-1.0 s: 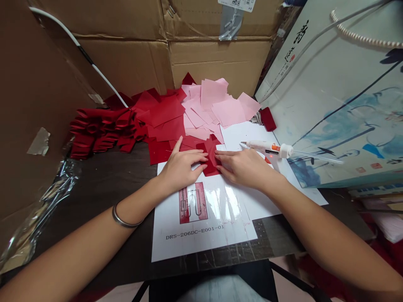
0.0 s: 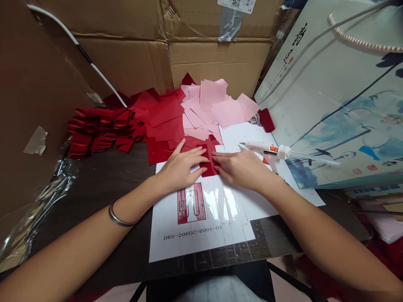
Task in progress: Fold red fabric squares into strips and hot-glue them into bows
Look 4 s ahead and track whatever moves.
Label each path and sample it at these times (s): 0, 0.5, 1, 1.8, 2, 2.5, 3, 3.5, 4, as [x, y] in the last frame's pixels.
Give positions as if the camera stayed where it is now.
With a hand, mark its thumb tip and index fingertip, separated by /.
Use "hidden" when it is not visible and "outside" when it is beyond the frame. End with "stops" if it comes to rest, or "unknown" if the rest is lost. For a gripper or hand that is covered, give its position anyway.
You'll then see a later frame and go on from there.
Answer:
left hand: [205, 170]/[209, 162] [205, 170]/[209, 163] [205, 169]/[209, 162] [205, 169]/[208, 155] [206, 169]/[207, 154] [206, 169]/[208, 154] [205, 169]/[207, 154] [193, 165]/[207, 154] [204, 166]/[207, 155]
right hand: [219, 166]/[217, 164] [229, 161]/[224, 163] [220, 165]/[215, 163] [221, 167]/[213, 165] [220, 165]/[212, 161] [218, 166]/[210, 162] [211, 172]/[200, 163] [206, 189]/[200, 168] [200, 197]/[202, 192]

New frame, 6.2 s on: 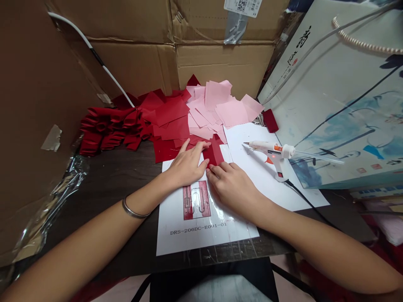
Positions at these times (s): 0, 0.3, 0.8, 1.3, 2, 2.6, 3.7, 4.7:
white hot glue gun: [273, 152] [273, 152] [273, 152] [249, 136] [242, 136] [241, 137] [241, 138] [243, 142]
right hand: [217, 182]/[209, 172] [214, 187]/[209, 177] [273, 173]/[293, 159] [248, 148]/[253, 158] [240, 143]/[245, 152] [238, 144]/[243, 152] [239, 145]/[252, 155] [241, 149]/[254, 158]

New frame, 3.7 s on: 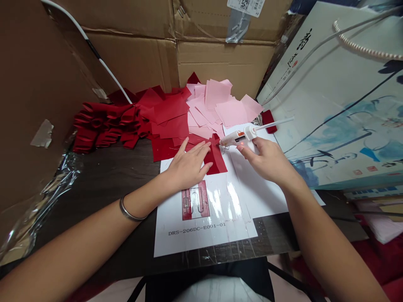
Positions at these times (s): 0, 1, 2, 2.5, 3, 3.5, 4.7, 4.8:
white hot glue gun: [241, 138] [243, 142] [253, 154] [252, 154] [252, 153] [250, 152] [247, 147] [245, 149]
right hand: [239, 145]/[252, 155] [242, 149]/[254, 158] [254, 162]/[271, 171] [253, 161]/[262, 170] [253, 162]/[262, 169] [250, 160]/[259, 166] [246, 156]/[258, 161] [245, 158]/[255, 162]

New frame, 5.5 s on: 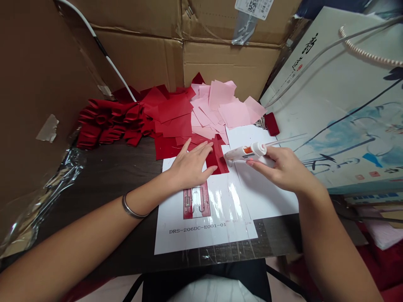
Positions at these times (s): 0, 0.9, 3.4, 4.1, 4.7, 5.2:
white hot glue gun: [249, 152] [246, 173] [263, 136] stops
left hand: [216, 167]/[214, 147] [216, 167]/[214, 146] [217, 166]/[215, 145] [217, 167]/[215, 145] [213, 166]/[213, 155] [212, 164]/[209, 157]
right hand: [249, 162]/[263, 168] [254, 172]/[240, 168] [239, 147]/[235, 153] [229, 155]/[223, 159] [224, 160]/[216, 152] [221, 163]/[212, 153]

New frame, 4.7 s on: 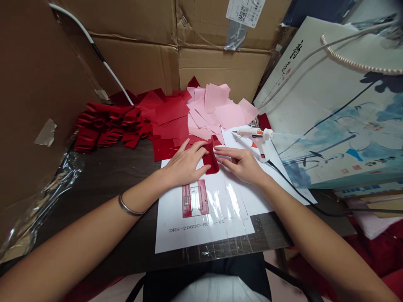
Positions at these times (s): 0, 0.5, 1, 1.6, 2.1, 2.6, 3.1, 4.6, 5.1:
red fabric piece: [211, 159] [210, 159] [209, 160] [208, 160] [207, 160] [208, 160] [208, 160] [209, 151] [212, 156]
left hand: [210, 166]/[209, 156] [209, 164]/[206, 157] [204, 162]/[202, 156] [200, 159]/[203, 157] [202, 160]/[210, 150] [202, 160]/[209, 151] [202, 160]/[209, 151] [213, 152]/[207, 162] [217, 158]/[211, 167]
right hand: [220, 159]/[212, 152] [217, 163]/[209, 153] [213, 166]/[205, 154] [212, 166]/[205, 156] [212, 167]/[204, 156] [214, 183]/[210, 175] [210, 182]/[208, 173] [214, 164]/[216, 164] [209, 172]/[209, 178]

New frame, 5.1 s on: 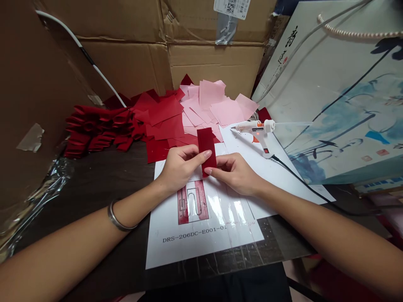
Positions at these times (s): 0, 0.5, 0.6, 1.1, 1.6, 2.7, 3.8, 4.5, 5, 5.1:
red fabric piece: [207, 152] [207, 157] [205, 158] [202, 159] [203, 153] [212, 146] [206, 162] [203, 160] [201, 155] [201, 156]
white hot glue gun: [256, 129] [256, 129] [256, 129] [256, 129] [256, 129] [256, 129] [256, 129] [256, 129] [253, 136] [249, 138]
left hand: [212, 153]/[206, 165] [213, 156]/[212, 159] [206, 150]/[207, 153] [197, 141]/[198, 142] [202, 144]/[204, 144] [203, 144]/[206, 143] [212, 169]/[214, 150] [200, 164]/[208, 154] stops
right hand: [205, 171]/[205, 178] [205, 173]/[211, 182] [204, 175]/[213, 184] [204, 176]/[206, 181] [204, 174]/[204, 175] [225, 142]/[223, 149] [211, 158]/[207, 169] [253, 133]/[258, 141] [253, 139]/[257, 150] [248, 143]/[256, 154]

